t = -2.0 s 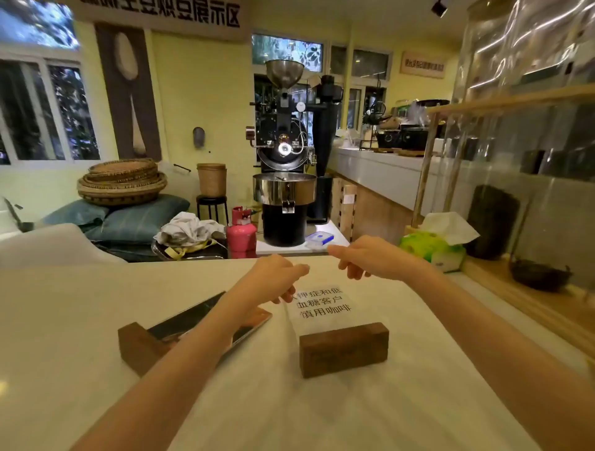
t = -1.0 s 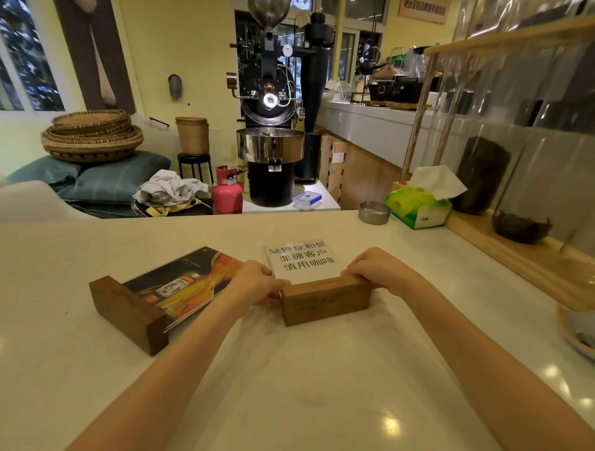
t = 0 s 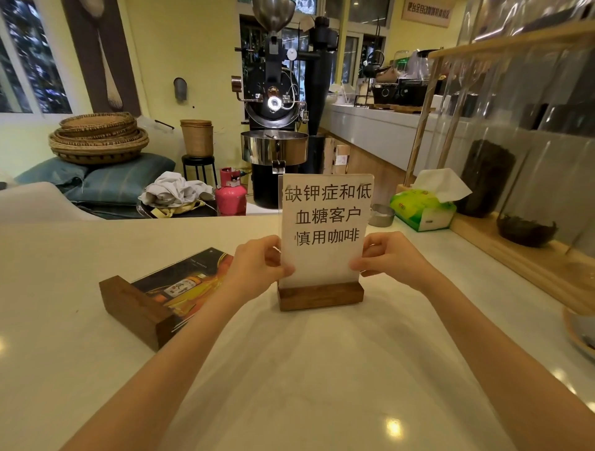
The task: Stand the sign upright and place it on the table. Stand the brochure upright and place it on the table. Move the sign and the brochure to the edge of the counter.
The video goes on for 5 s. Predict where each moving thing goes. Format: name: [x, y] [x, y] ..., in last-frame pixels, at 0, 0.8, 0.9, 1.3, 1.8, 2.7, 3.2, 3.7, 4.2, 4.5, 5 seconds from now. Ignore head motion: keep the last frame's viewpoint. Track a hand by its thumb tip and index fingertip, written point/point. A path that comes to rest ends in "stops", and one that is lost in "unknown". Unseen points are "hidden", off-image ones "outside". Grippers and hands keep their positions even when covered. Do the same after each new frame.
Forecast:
white text sign with wooden base: [324, 242] [329, 245] [329, 245] [329, 245] [329, 245] [329, 245] [329, 245] [329, 245] [329, 245] [328, 246] [357, 243]
black and orange brochure with wooden base: [175, 294] [175, 294] [175, 294] [175, 294] [178, 292] [193, 252] [196, 252] [199, 253] [199, 252] [204, 249] [260, 234]
left hand: [294, 267]/[290, 252] [264, 273]/[263, 257] [240, 268]/[242, 254] [177, 259]/[184, 254] [175, 277]/[169, 264] [183, 261]/[174, 224] [195, 269]/[177, 231] [217, 288]/[178, 223] [223, 297]/[177, 225] [225, 294]/[176, 224] [272, 274]/[229, 209]
right hand: [350, 266]/[352, 256] [261, 297]/[275, 297] [238, 294]/[247, 292] [203, 303]/[207, 309] [190, 310]/[195, 304] [212, 274]/[222, 252] [226, 280]/[234, 253] [254, 286]/[251, 273] [350, 279]/[360, 254] [349, 272]/[345, 247] [378, 269]/[371, 246]

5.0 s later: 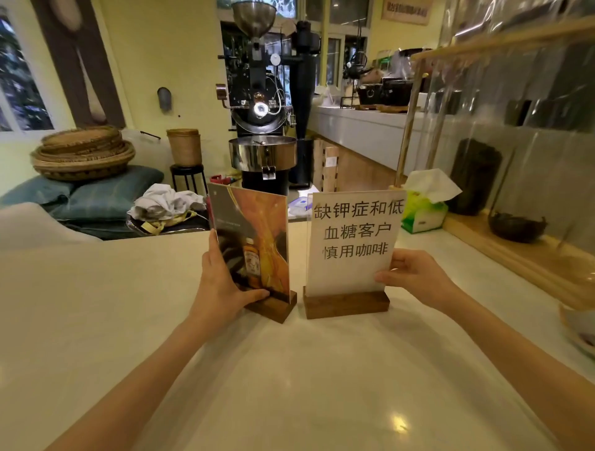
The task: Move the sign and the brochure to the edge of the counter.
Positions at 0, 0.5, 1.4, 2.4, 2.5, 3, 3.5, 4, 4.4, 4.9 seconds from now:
white text sign with wooden base: [352, 253] [434, 239] [535, 239] [549, 244] stops
black and orange brochure with wooden base: [254, 251] [343, 224] [452, 210] [472, 209] [474, 210] [476, 205] [483, 202] stops
left hand: [269, 290]/[221, 226] [352, 262]/[316, 205] [450, 247]/[424, 187] [467, 236]/[447, 210] [466, 241]/[448, 224] [472, 246]/[458, 239] [477, 243]/[463, 241] [478, 244]/[465, 244] [483, 252]/[486, 252] [491, 260]/[498, 254]
right hand: [375, 278]/[367, 254] [455, 269]/[447, 249] [549, 272]/[552, 255] [588, 189]/outside [567, 161]/[573, 137] [497, 178]/[501, 179] [502, 174]/[502, 177] [506, 172]/[512, 180] [534, 169]/[545, 174] [554, 187]/[559, 188]

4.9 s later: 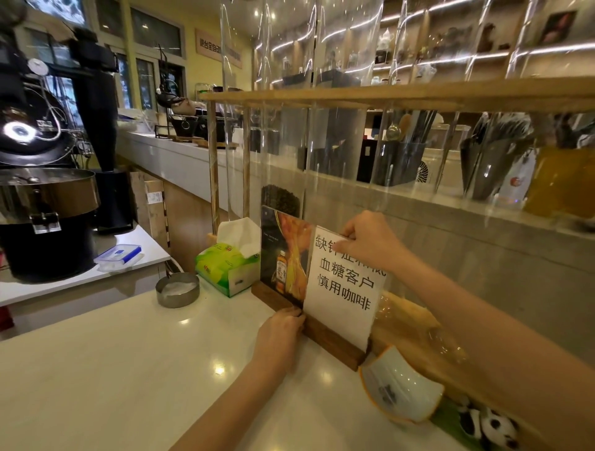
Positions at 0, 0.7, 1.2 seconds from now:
right hand: [333, 244]/[338, 243] [333, 243]/[335, 240] [329, 243]/[335, 229]

